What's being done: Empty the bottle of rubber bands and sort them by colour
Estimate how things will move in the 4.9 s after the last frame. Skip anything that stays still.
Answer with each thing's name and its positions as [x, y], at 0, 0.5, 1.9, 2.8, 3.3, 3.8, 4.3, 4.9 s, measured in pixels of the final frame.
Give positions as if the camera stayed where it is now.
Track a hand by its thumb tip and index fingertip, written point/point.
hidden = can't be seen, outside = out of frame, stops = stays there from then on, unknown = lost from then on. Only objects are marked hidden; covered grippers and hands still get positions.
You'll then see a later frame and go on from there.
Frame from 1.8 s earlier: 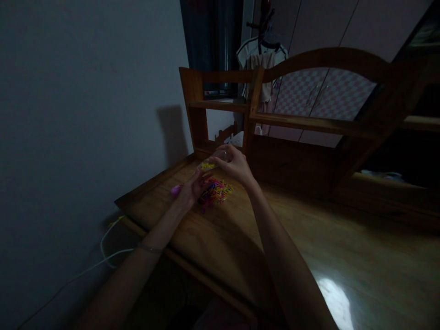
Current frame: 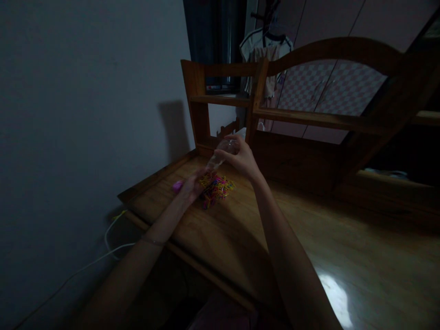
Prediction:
left hand: [207, 170]/[211, 169] [210, 173]/[213, 169] [205, 180]/[208, 167] [213, 179]/[211, 167] [208, 174]/[206, 172] [206, 174]/[203, 169] stops

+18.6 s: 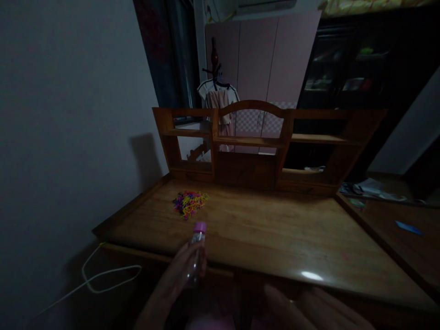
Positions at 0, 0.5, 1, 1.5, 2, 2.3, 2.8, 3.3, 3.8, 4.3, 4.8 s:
clear plastic bottle: [195, 258] [181, 242] [169, 228] [160, 218] stops
pink bottle cap: [200, 227] [185, 218] [174, 210] [165, 204] stops

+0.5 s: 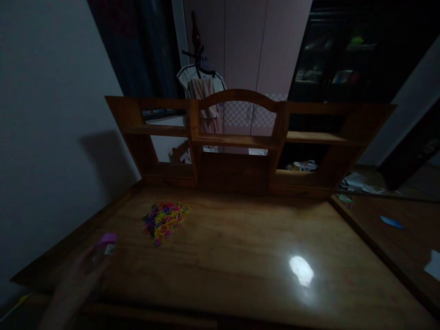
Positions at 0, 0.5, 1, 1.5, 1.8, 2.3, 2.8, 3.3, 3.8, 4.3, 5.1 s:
clear plastic bottle: [144, 288] [131, 265] [121, 247] stops
pink bottle cap: [154, 249] [141, 235] [131, 225] stops

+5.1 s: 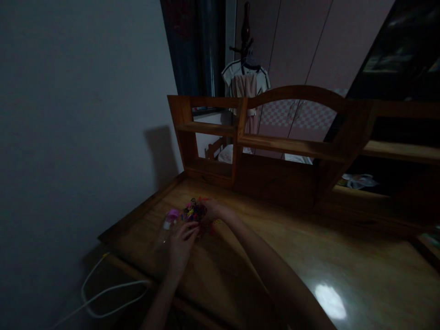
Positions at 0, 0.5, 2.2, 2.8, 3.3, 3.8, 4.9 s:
pile of coloured rubber bands: [196, 213] [197, 213] [200, 217] [204, 215] [202, 215] stops
left hand: [198, 228]/[197, 225] [199, 226]/[198, 226] [193, 226]/[195, 220] [201, 217]/[202, 208] [197, 214]/[200, 210] [193, 226]/[196, 219] [196, 230]/[196, 218]
right hand: [201, 226]/[198, 210] [203, 213]/[201, 206] [201, 210]/[196, 204] [208, 210]/[206, 206] [206, 227]/[205, 208] [210, 205]/[208, 203] [204, 214]/[203, 210]

